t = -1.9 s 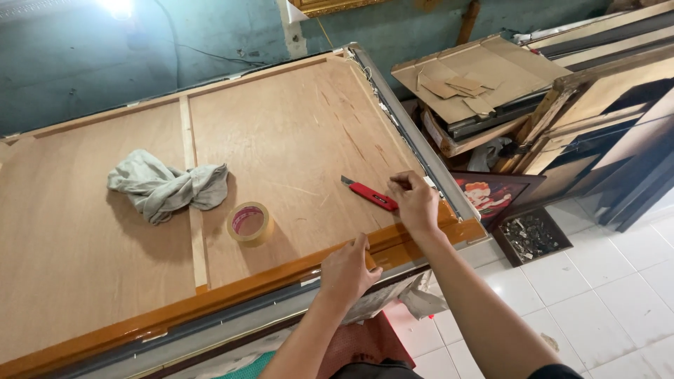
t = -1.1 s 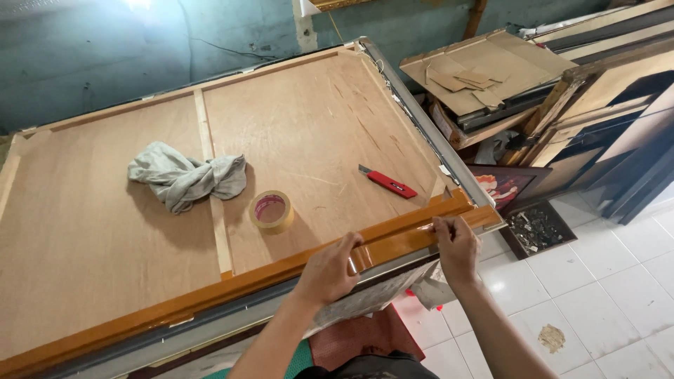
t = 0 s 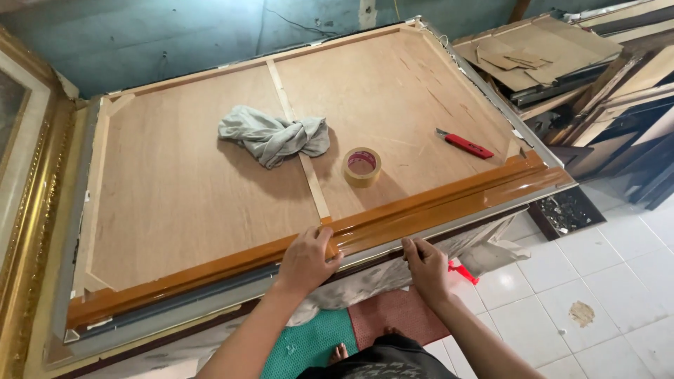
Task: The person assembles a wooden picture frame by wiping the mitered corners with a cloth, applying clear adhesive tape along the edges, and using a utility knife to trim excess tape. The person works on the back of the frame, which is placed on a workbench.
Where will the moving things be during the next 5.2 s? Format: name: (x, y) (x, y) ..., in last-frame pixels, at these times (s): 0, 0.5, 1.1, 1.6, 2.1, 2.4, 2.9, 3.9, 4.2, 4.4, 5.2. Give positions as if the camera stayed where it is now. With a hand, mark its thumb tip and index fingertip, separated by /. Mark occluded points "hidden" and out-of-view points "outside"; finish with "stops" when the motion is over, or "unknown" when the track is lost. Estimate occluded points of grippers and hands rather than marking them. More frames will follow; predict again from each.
brown packing tape roll: (329, 247) (341, 243) (342, 243) (346, 242) (343, 246) (334, 243) (207, 275) (238, 278) (229, 285) (228, 287) (204, 278)
left hand: (339, 253)/(333, 239) (349, 248)/(341, 239) (348, 248)/(340, 239) (356, 250)/(340, 237) (359, 248)/(339, 232) (338, 259)/(335, 227) (228, 288)/(205, 257) (258, 268)/(259, 264) (257, 262)/(261, 263) (256, 262)/(258, 261) (202, 265)/(197, 260)
right hand: (405, 238)/(406, 258) (379, 262)/(373, 253) (458, 219)/(463, 203) (447, 225)/(447, 211) (420, 236)/(417, 227) (412, 234)/(407, 223) (426, 220)/(419, 217) (327, 268)/(321, 263) (302, 290)/(292, 281) (315, 284)/(303, 270) (419, 218)/(415, 212)

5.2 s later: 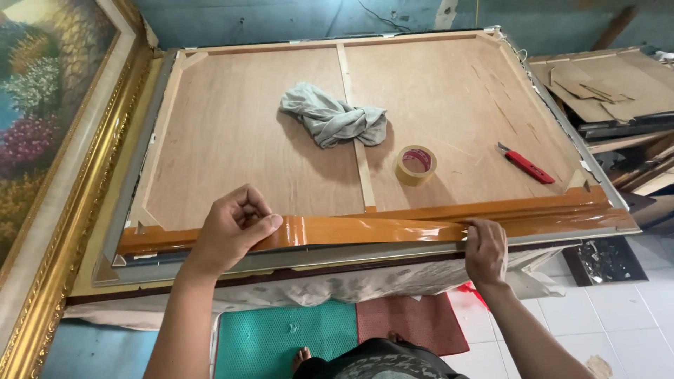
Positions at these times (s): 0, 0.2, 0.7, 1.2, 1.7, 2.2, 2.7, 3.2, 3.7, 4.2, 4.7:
brown packing tape roll: (276, 233) (282, 226) (309, 201) (274, 215) (290, 239) (294, 243) (291, 239) (288, 245) stops
left hand: (276, 220)/(272, 215) (276, 213)/(265, 205) (280, 176)/(262, 165) (270, 197)/(250, 183) (299, 233)/(291, 227) (303, 231)/(296, 224) (296, 227)/(289, 220) (298, 235)/(292, 227) (294, 231)/(286, 226) (289, 238)/(285, 229) (296, 233)/(292, 225)
right hand: (472, 227)/(468, 220) (499, 224)/(490, 223) (497, 214)/(486, 216) (512, 216)/(497, 218) (504, 217)/(495, 222) (500, 220)/(493, 224) (487, 222)/(480, 226) (483, 223)/(478, 226) (400, 259)/(399, 259) (381, 261)/(382, 260) (354, 265)/(349, 254)

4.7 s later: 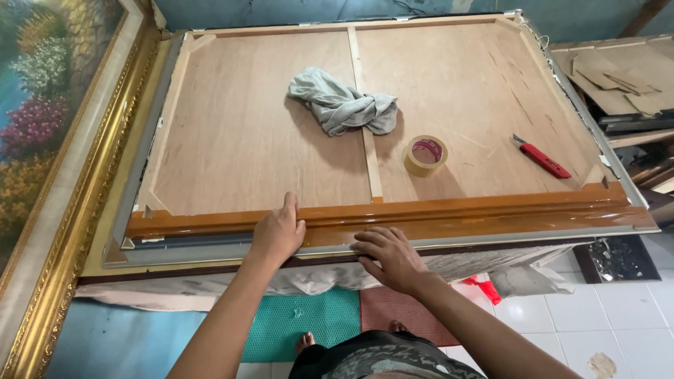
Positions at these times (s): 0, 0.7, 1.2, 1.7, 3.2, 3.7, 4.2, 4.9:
brown packing tape roll: (292, 236) (287, 231) (288, 232) (287, 238) (270, 246) (255, 251) (93, 242) (43, 253)
left hand: (302, 224)/(297, 216) (294, 217)/(288, 211) (298, 216)/(293, 210) (292, 218)/(285, 213) (289, 221)/(275, 218) (261, 232)/(244, 250) (107, 237)/(99, 239) (39, 237)/(29, 236)
right hand: (359, 258)/(354, 247) (349, 264)/(344, 247) (351, 262)/(343, 244) (417, 243)/(414, 231) (404, 237)/(406, 226) (347, 242)/(347, 232) (354, 235)/(350, 232) (352, 223)/(354, 237)

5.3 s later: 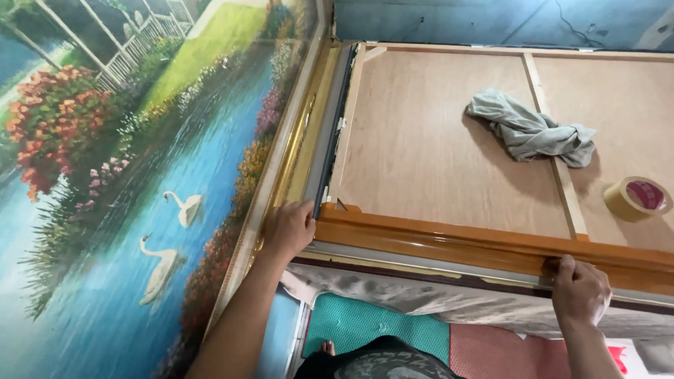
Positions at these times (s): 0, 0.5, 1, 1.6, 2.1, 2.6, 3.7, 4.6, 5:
brown packing tape roll: (290, 230) (298, 227) (294, 234) (293, 233) (292, 235) (301, 232) (289, 235) (330, 243) (320, 234)
grey cloth rag: (531, 130) (531, 130) (531, 130) (531, 130) (531, 130) (521, 125) (534, 308) (519, 315) (517, 315)
left hand: (310, 220)/(307, 222) (318, 218)/(326, 206) (316, 224)/(316, 221) (320, 227)/(324, 223) (321, 221)/(322, 218) (326, 218)/(328, 217) (321, 223)/(320, 222) (339, 223)/(329, 223) (312, 205)/(295, 190)
right hand: (571, 257)/(560, 269) (570, 258)/(557, 275) (569, 258)/(559, 271) (481, 248)/(479, 252) (515, 183)/(507, 165) (566, 132)/(567, 145) (457, 273)/(453, 255) (516, 282)/(513, 267) (515, 281)/(511, 266)

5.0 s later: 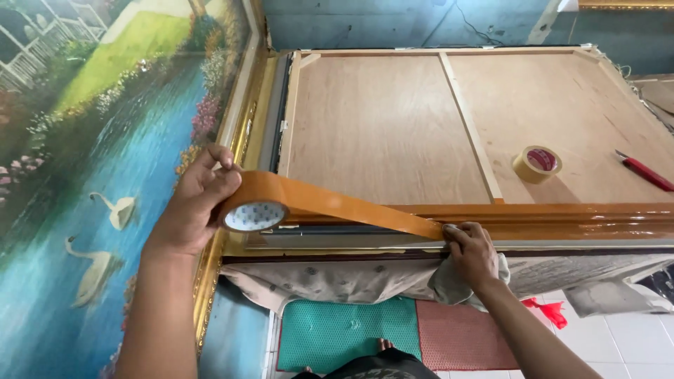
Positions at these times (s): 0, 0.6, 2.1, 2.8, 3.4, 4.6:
brown packing tape roll: (254, 202) (238, 230) (244, 223) stops
grey cloth rag: (461, 276) (459, 275) (377, 260) (493, 272) (345, 258) (347, 277)
left hand: (242, 175)/(225, 164) (253, 220)/(252, 224) (266, 213)/(263, 210) (267, 215)/(262, 213) (267, 217)/(262, 213) (250, 224)/(221, 206)
right hand: (452, 243)/(447, 231) (451, 241)/(449, 229) (320, 240)/(310, 229) (488, 238)/(487, 230) (291, 241)/(285, 230) (302, 240)/(289, 230)

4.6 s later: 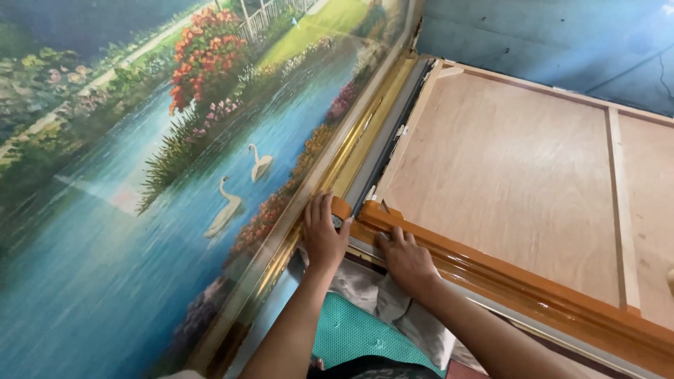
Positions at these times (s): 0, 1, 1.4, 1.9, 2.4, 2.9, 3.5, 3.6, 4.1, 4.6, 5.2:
grey cloth rag: (417, 311) (390, 301) (383, 304) (422, 306) (478, 334) (554, 370) outside outside outside outside outside
left hand: (349, 219)/(331, 193) (344, 221)/(338, 192) (329, 271)/(331, 255) (354, 270)/(354, 231) (376, 286)/(395, 251) (470, 323)/(489, 287) (553, 358)/(587, 325) (554, 345)/(587, 323) (547, 345)/(581, 321) (546, 351)/(582, 318) outside
right hand: (388, 254)/(378, 238) (355, 236)/(349, 226) (349, 242)/(343, 224) (415, 279)/(405, 242) (500, 325)/(496, 292) (515, 323)/(514, 289) outside/(614, 330) (600, 353)/(593, 322) (629, 353)/(626, 335) outside outside

